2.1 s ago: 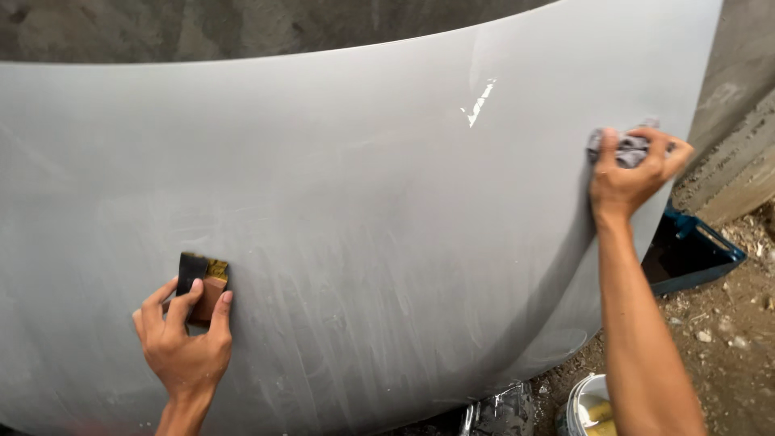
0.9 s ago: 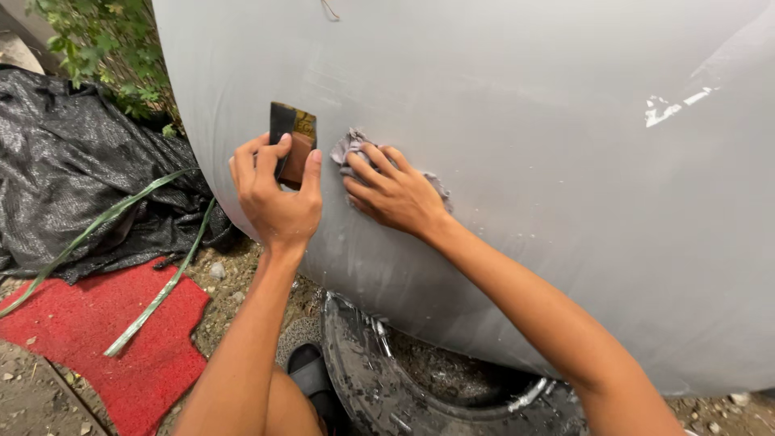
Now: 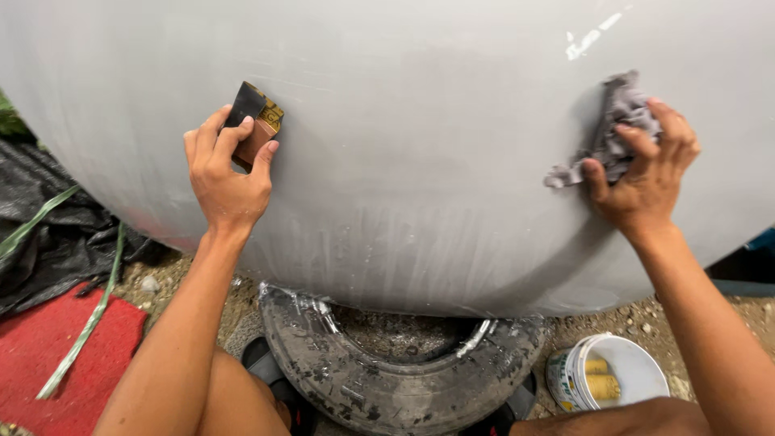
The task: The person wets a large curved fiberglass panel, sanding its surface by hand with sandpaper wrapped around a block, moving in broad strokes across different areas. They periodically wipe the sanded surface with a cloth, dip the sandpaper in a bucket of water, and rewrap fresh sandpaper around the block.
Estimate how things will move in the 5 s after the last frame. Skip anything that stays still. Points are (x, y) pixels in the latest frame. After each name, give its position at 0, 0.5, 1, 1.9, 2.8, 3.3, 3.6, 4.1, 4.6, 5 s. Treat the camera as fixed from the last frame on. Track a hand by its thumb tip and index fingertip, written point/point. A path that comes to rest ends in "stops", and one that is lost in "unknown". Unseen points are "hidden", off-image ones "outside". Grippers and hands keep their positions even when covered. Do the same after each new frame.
sanding block wrapped in black sandpaper: (254, 125) (451, 240) (419, 250) (456, 258) (464, 222) (667, 235) (608, 373) (606, 367) (605, 362) outside
grey wiping cloth: (615, 131) (697, 332) (609, 373) (593, 376) stops
left hand: (274, 144)/(251, 125) (440, 236)/(450, 233) (410, 234)/(417, 237) (457, 268)/(445, 236) (453, 222)/(434, 215) (444, 256)/(435, 232) (382, 252)/(383, 235) (278, 243)/(277, 239) (289, 177)/(270, 134) (317, 196)/(292, 132)
right hand: (583, 160)/(622, 130) (675, 335)/(714, 336) (590, 373)/(617, 361) (659, 285)/(658, 278) (461, 254)/(484, 196) (649, 268)/(677, 226) (597, 393)/(613, 385) (521, 391)/(531, 387) (599, 368)/(611, 370) (769, 76)/outside

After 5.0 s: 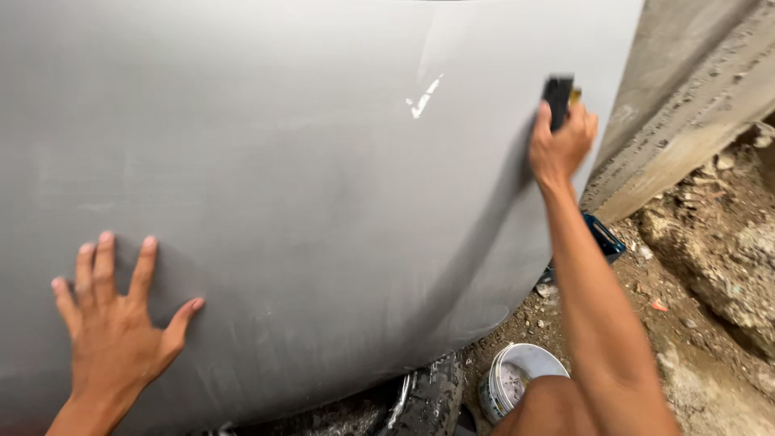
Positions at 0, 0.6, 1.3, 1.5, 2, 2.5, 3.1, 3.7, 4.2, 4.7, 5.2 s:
sanding block wrapped in black sandpaper: (559, 104) (418, 138) (425, 117) (306, 282) (343, 298) (266, 253) (242, 268) (306, 320) (136, 231) (242, 271) (163, 253)
left hand: (197, 309)/(148, 249) (212, 299)/(164, 240) (282, 312)/(267, 255) (297, 318)/(276, 254) (338, 311)/(339, 286) (266, 268)/(268, 246) (205, 281)/(222, 262) (288, 329)/(296, 320) (165, 256)/(141, 238) (255, 293)/(229, 280) (179, 275)/(158, 244)
right hand: (540, 109)/(557, 114) (419, 159)/(428, 141) (417, 141)/(432, 128) (335, 290)/(317, 270) (343, 316)/(342, 294) (428, 213)/(437, 198) (420, 222)/(430, 200) (420, 226)/(428, 200) (408, 225)/(419, 202) (405, 233)/(416, 208) (402, 228)/(414, 205)

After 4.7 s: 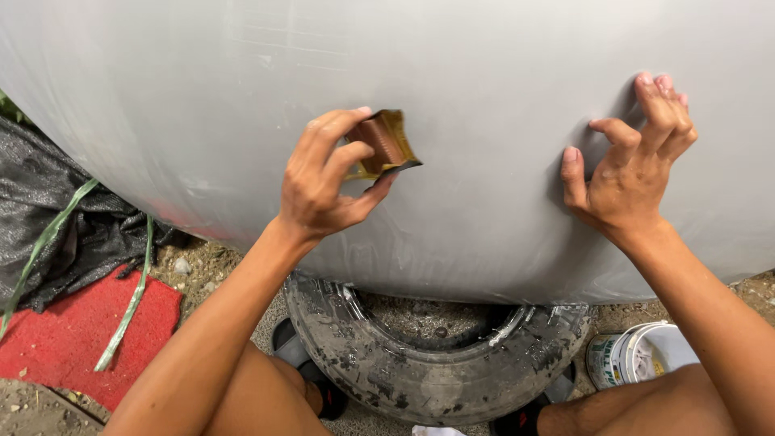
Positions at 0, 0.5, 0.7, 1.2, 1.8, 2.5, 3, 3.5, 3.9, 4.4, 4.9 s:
sanding block wrapped in black sandpaper: (379, 147) (312, 109) (365, 138) (307, 61) (415, 106) (502, 220) (535, 166) outside (511, 210) outside (512, 195)
left hand: (386, 172)/(365, 152) (322, 135)/(309, 98) (359, 155)/(365, 129) (329, 101)/(308, 65) (404, 113)/(421, 92) (499, 199)/(521, 194) (511, 165)/(540, 148) (337, 9)/outside (513, 199)/(520, 187) outside (484, 202)/(530, 194)
right hand: (572, 149)/(602, 118) (571, 141)/(603, 113) (566, 141)/(596, 112) (581, 138)/(608, 98) (538, 238)/(554, 236) (501, 300)/(512, 292) (501, 299)/(498, 296) (491, 292)/(494, 284) (495, 288)/(502, 285) (478, 293)/(485, 286) (477, 289)/(480, 287)

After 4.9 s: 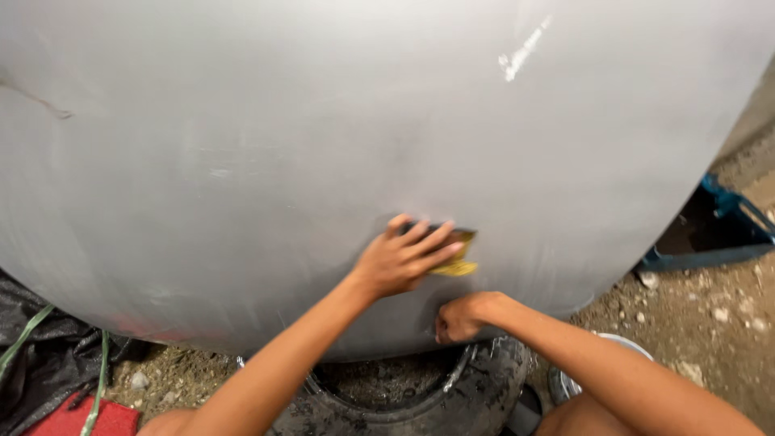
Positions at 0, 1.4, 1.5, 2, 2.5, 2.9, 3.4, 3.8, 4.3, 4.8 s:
sanding block wrapped in black sandpaper: (446, 249) (406, 254) (411, 252) (409, 251) (406, 249) (413, 242) (421, 207) (447, 132) (491, 69) (506, 57)
left hand: (426, 260)/(458, 246) (402, 278)/(392, 222) (411, 276)/(397, 225) (396, 250)/(389, 243) (399, 253)/(392, 241) (393, 250)/(396, 241) (359, 237)/(348, 195) (356, 254)/(339, 187) (354, 258)/(336, 191) (357, 252)/(339, 187)
right hand: (440, 342)/(445, 340) (414, 262)/(411, 252) (417, 252)/(416, 245) (419, 233)/(436, 224) (411, 244)/(422, 228) (406, 251)/(416, 221) (411, 236)/(417, 206) (454, 152)/(462, 144) (496, 102)/(501, 85) (487, 79)/(498, 75)

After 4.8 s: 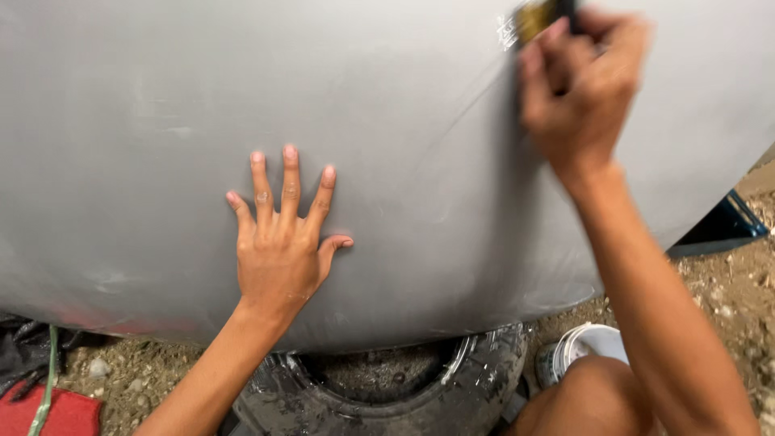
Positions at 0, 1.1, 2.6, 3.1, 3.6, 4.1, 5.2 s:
sanding block wrapped in black sandpaper: (547, 27) (419, 150) (401, 348) (405, 337) (476, 250) (486, 241) (505, 305)
left hand: (350, 239)/(333, 167) (347, 237)/(329, 168) (528, 247)/(549, 179) (426, 174)/(423, 103) (403, 214)/(402, 149) (437, 178)/(436, 103) (369, 289)/(370, 242)
right hand: (520, 53)/(533, 49) (426, 154)/(438, 150) (415, 367)/(412, 348) (417, 359)/(419, 337) (483, 226)/(460, 230) (508, 215)/(464, 212) (529, 275)/(512, 280)

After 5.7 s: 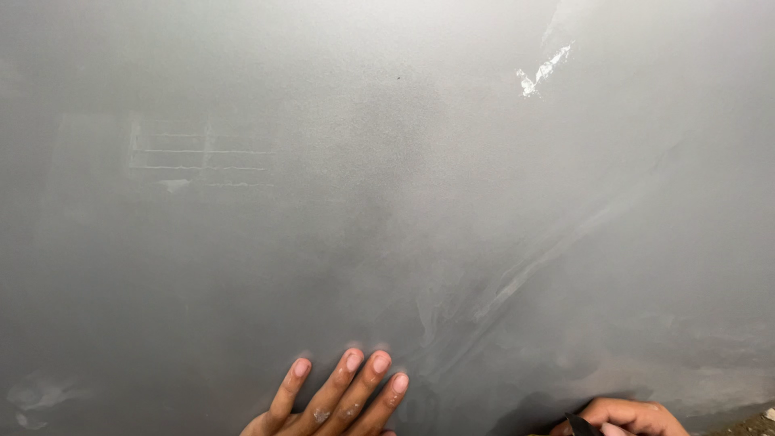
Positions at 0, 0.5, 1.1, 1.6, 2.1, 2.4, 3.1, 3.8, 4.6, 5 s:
sanding block wrapped in black sandpaper: (576, 426) (545, 408) (517, 359) (503, 346) (517, 350) (498, 390) (431, 427) (421, 416) (442, 409) (408, 412)
left hand: (392, 434)/(398, 372) (383, 392)/(389, 330) (418, 314)/(421, 243) (462, 282)/(471, 205) (376, 362)/(388, 299) (391, 421)/(383, 350) (403, 427)/(388, 429) (385, 408)/(378, 407) (408, 376)/(406, 369) (385, 406)/(383, 383)
right hand: (581, 377)/(563, 387) (560, 379)/(537, 400) (526, 329)/(498, 344) (514, 316)/(489, 331) (529, 318)/(492, 326) (508, 345)/(465, 359) (425, 382)/(405, 409) (423, 381)/(387, 381) (446, 394)/(413, 369) (409, 411)/(389, 377)

